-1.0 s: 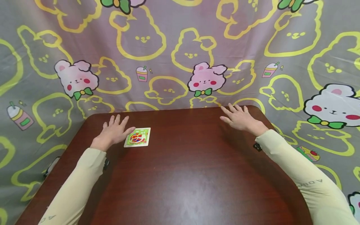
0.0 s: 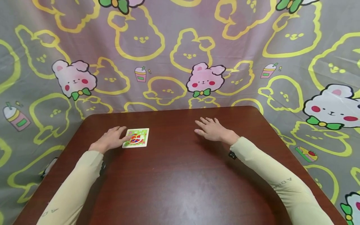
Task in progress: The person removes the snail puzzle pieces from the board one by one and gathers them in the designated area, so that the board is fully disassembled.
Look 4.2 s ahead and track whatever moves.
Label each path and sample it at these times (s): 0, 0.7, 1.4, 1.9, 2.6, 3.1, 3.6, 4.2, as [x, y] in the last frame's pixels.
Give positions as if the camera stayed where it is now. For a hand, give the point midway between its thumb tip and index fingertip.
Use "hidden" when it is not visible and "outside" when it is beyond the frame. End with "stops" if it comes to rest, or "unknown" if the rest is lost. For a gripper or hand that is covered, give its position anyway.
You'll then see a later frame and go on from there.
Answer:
square snail puzzle board: [136, 138] [136, 138] [136, 138] [136, 138] [138, 141] [141, 143] [146, 143] [152, 143]
left hand: [127, 132] [127, 137] [127, 138] [127, 139] [130, 141] [133, 144] [137, 144] [145, 145]
right hand: [195, 126] [173, 135] [158, 138] [150, 141] [147, 142] [149, 143] [153, 142] [161, 143]

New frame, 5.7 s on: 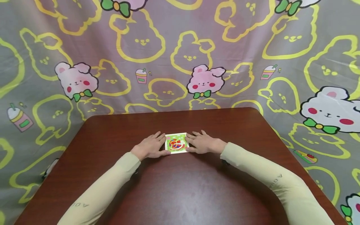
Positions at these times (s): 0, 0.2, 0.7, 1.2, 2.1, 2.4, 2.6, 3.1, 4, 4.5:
square snail puzzle board: [177, 143] [180, 143] [186, 142] stops
right hand: [185, 144] [188, 144] [194, 143] [195, 143] [188, 135] [186, 135] [184, 134] [181, 134] [179, 138] [180, 139]

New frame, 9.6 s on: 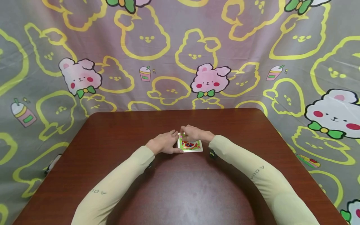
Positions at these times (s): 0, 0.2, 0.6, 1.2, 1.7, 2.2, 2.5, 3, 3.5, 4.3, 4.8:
pink and green corner puzzle piece: [184, 135] [183, 135] [183, 135] [182, 135] [183, 135] [188, 132] [193, 130] [203, 131] [214, 134] stops
right hand: [181, 138] [181, 137] [181, 137] [182, 135] [181, 133] [186, 130] [192, 128] [203, 129] [214, 133] [216, 134] [213, 129]

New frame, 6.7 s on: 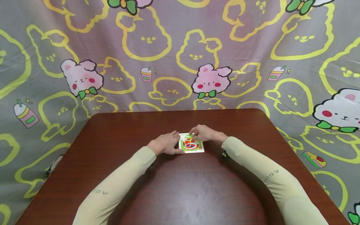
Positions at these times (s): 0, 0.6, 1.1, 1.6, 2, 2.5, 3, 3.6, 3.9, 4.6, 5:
green and white edge puzzle piece: [190, 137] [190, 137] [190, 137] [191, 137] [191, 136] [191, 136] [190, 134] [202, 133] [209, 132] [223, 134] [227, 135]
right hand: [190, 138] [190, 139] [190, 138] [190, 138] [190, 137] [191, 136] [191, 134] [203, 132] [211, 132] [224, 133] [229, 134]

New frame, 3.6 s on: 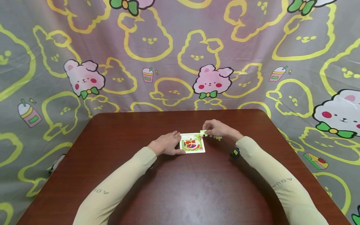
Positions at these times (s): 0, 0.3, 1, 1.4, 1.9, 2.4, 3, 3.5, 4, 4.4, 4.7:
green and white edge puzzle piece: [203, 133] [210, 133] [224, 134] [228, 135] [229, 135] [228, 136] [227, 137] [227, 137] hidden hidden hidden
right hand: [204, 132] [212, 132] [225, 133] [229, 134] [229, 135] [228, 136] [224, 132] [216, 131] [206, 133] [199, 137] [198, 137]

